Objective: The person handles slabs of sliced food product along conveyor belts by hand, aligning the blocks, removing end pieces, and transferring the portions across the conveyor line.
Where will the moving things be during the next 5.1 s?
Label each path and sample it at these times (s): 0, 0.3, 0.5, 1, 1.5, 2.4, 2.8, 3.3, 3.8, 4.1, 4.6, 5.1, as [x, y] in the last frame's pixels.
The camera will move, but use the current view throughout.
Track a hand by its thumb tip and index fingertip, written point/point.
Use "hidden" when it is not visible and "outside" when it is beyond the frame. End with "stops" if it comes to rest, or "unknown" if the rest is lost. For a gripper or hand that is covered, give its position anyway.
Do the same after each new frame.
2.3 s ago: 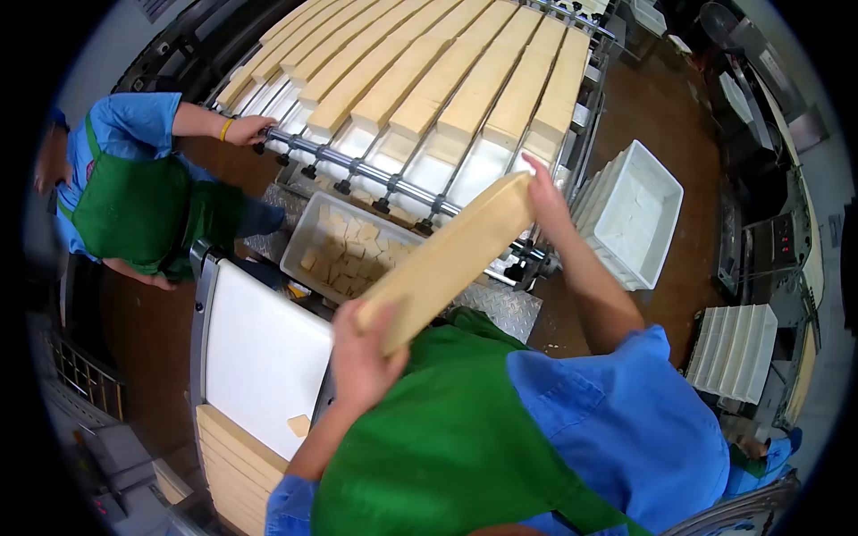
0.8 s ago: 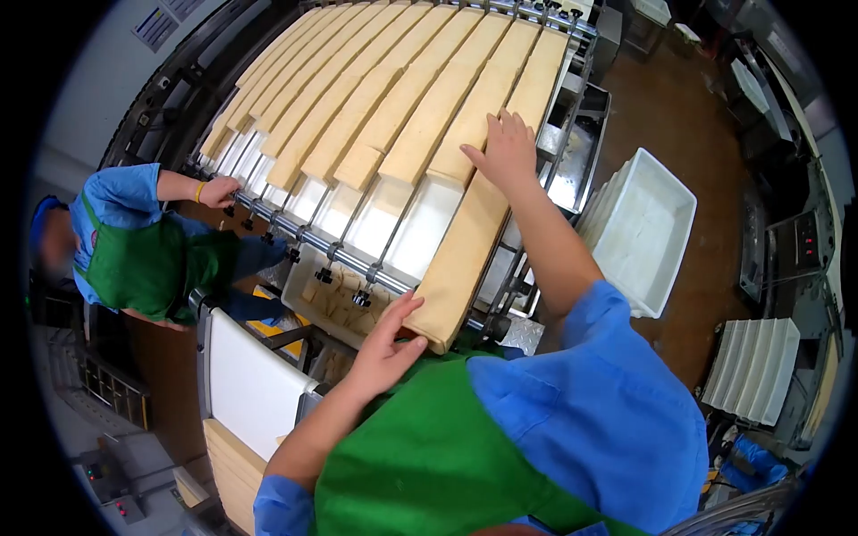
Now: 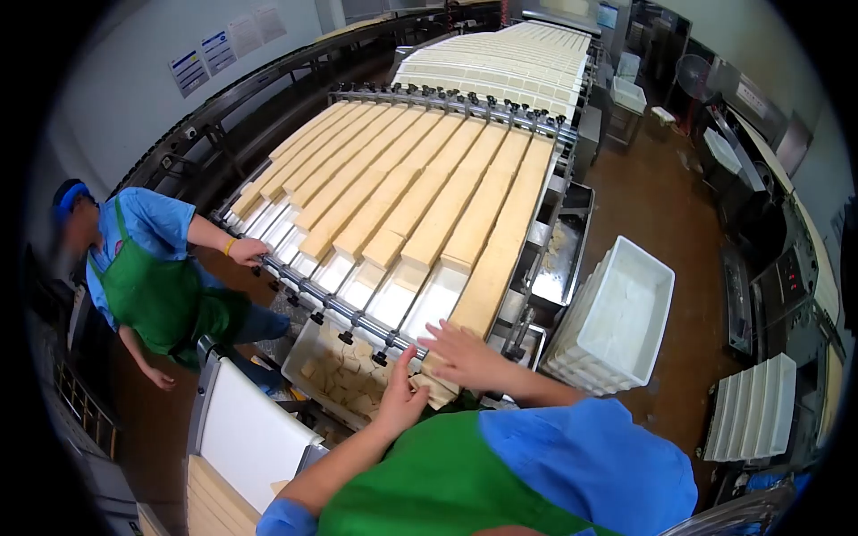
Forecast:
long sliced beige slab: [480, 306] [462, 314] [457, 318] [420, 320] stops
square beige end piece: [434, 389] [428, 394] [353, 360] [318, 453] [296, 522] [281, 490] [229, 370] hidden hidden hidden hidden hidden
left hand: [424, 388]/[407, 348] [403, 401]/[397, 355] [322, 384]/[295, 360] [289, 509]/[292, 510] [302, 516]/[302, 521] [272, 520]/[266, 509] [308, 515]/[313, 517] [301, 519]/[306, 519] stops
right hand: [432, 373]/[424, 339] [438, 384]/[421, 358] [439, 378]/[417, 365] [431, 384]/[415, 371] [435, 365]/[424, 355] [438, 359]/[429, 348] [438, 360]/[427, 348] [444, 370]/[423, 360] [450, 367]/[427, 358] [450, 366]/[428, 356] [449, 363]/[434, 354] [449, 357]/[439, 352]

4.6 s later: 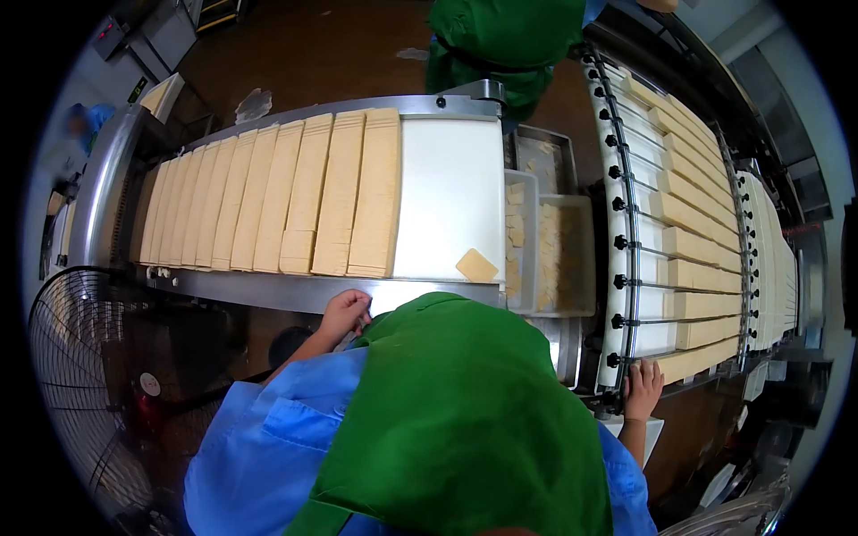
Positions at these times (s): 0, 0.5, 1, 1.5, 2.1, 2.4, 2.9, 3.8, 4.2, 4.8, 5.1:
long sliced beige slab: [339, 193] [339, 193] [339, 193] [339, 193] [316, 172] [319, 171] [330, 173] [513, 231] [652, 343] [686, 349] [707, 349]
left hand: [365, 299]/[369, 302] [366, 297]/[369, 300] [365, 302]/[368, 303] [355, 303]/[358, 296] [330, 278]/[325, 238] [327, 277]/[333, 239] [334, 273]/[347, 242] [428, 245]/[429, 203] [593, 356]/[611, 326] [639, 368]/[663, 349] [638, 357]/[657, 339]
right hand: [628, 379]/[634, 366] [633, 377]/[635, 368] [626, 376]/[642, 356] [507, 244]/[509, 202] [339, 127]/[342, 106] [335, 133]/[355, 118] [345, 134]/[359, 115] [525, 263]/[544, 221] [682, 329]/[678, 326] [682, 332]/[695, 328] [648, 359]/[670, 337]

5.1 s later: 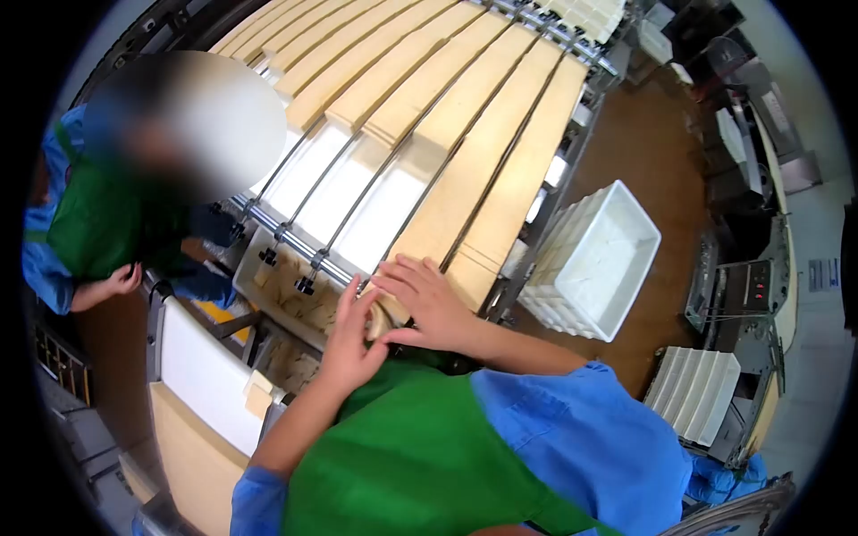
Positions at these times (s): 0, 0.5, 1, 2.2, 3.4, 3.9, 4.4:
long sliced beige slab: [442, 214] [432, 228] [415, 219] stops
long sliced beige slab: [203, 455] [203, 455] [203, 455] [203, 455] [229, 395] [262, 341] [355, 245]
square beige end piece: [377, 320] [251, 338] hidden hidden hidden hidden hidden
left hand: [381, 337]/[377, 292] [254, 385]/[220, 359] [262, 463]/[250, 448] [239, 489]/[220, 471] [241, 453]/[213, 439] [241, 407]/[211, 387] [317, 334]/[285, 282]
right hand: [390, 329]/[379, 279] [384, 323]/[364, 309] [382, 313]/[365, 302] [221, 372]/[197, 348] [207, 387]/[188, 340] [262, 335]/[271, 266] [375, 158]/[414, 143]

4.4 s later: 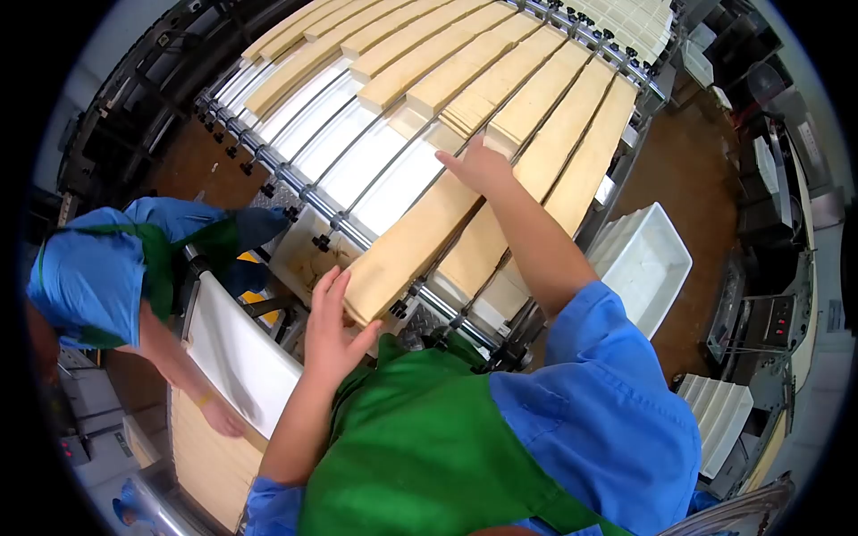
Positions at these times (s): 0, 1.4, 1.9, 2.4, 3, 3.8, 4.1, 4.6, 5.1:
long sliced beige slab: [413, 241] [432, 199] [439, 191] stops
long sliced beige slab: [227, 414] [227, 414] [227, 414] [238, 396] [261, 365] [377, 208] [379, 204] [421, 155] [412, 159]
left hand: [370, 324]/[345, 270] [271, 443]/[261, 429] [255, 467]/[235, 451] [251, 466]/[236, 446] [256, 434]/[224, 420] [336, 284]/[310, 238] [334, 274]/[315, 223] [304, 276]/[268, 235] [262, 395]/[251, 380]
right hand: [438, 159]/[474, 149] [394, 257]/[385, 246] [259, 310]/[246, 281] [183, 397]/[171, 381] [222, 340]/[228, 306] [401, 131]/[433, 130] [408, 137]/[443, 114] [347, 229]/[327, 206] [348, 230]/[340, 224]

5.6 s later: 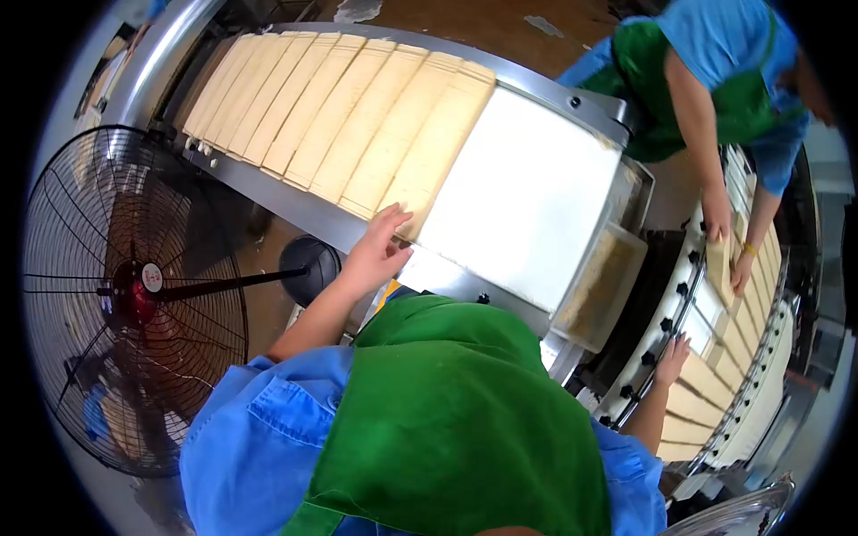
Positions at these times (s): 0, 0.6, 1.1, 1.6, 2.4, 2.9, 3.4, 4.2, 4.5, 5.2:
long sliced beige slab: [440, 151] [431, 144] [506, 187] [576, 265] [696, 332] [708, 344] stops
long sliced beige slab: [366, 123] [366, 123] [366, 123] [366, 123] [366, 123] [366, 123] [366, 123] [440, 151] [514, 186] [685, 281]
left hand: [410, 253]/[409, 214] [400, 245]/[408, 200] [435, 256]/[459, 215] [508, 255]/[522, 213] [690, 328]/[717, 306] [685, 312]/[706, 285] [481, 249]/[478, 201] [402, 221]/[408, 190] [441, 224]/[456, 180] [639, 263]/[660, 227]
right hand: [673, 340]/[685, 331] [448, 79]/[463, 54] [556, 145]/[585, 139] [591, 296]/[628, 266] [722, 337]/[718, 344] [691, 321]/[707, 307] [662, 298]/[686, 282] [461, 90]/[488, 73] [575, 155]/[605, 156] [711, 316]/[730, 308]

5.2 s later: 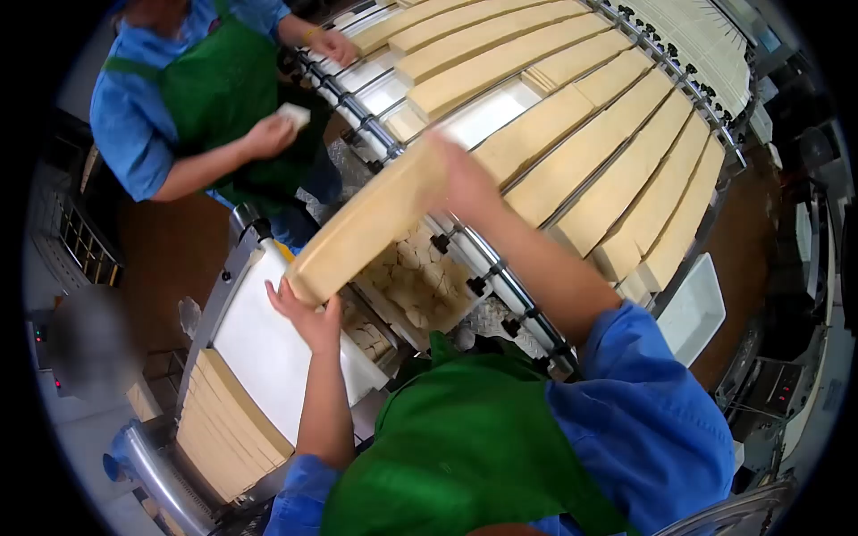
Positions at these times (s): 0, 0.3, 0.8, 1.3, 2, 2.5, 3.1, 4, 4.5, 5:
long sliced beige slab: [369, 221] [445, 134] [505, 103] [503, 102] hidden hidden hidden hidden hidden hidden
square beige end piece: hidden hidden [414, 159] [393, 253] hidden hidden hidden hidden hidden hidden
left hand: [333, 291]/[286, 274] [396, 194]/[371, 142] [415, 171]/[402, 129] [365, 290]/[329, 261] [371, 472]/[358, 452] outside/[256, 495] unknown
right hand: [412, 193]/[424, 136] [476, 83]/[501, 87] [420, 127]/[423, 97] [421, 156]/[410, 149] [426, 217]/[420, 188] [451, 281]/[447, 250] [456, 276]/[460, 256] [448, 274]/[458, 271] [444, 270]/[456, 266] [438, 274]/[450, 269]

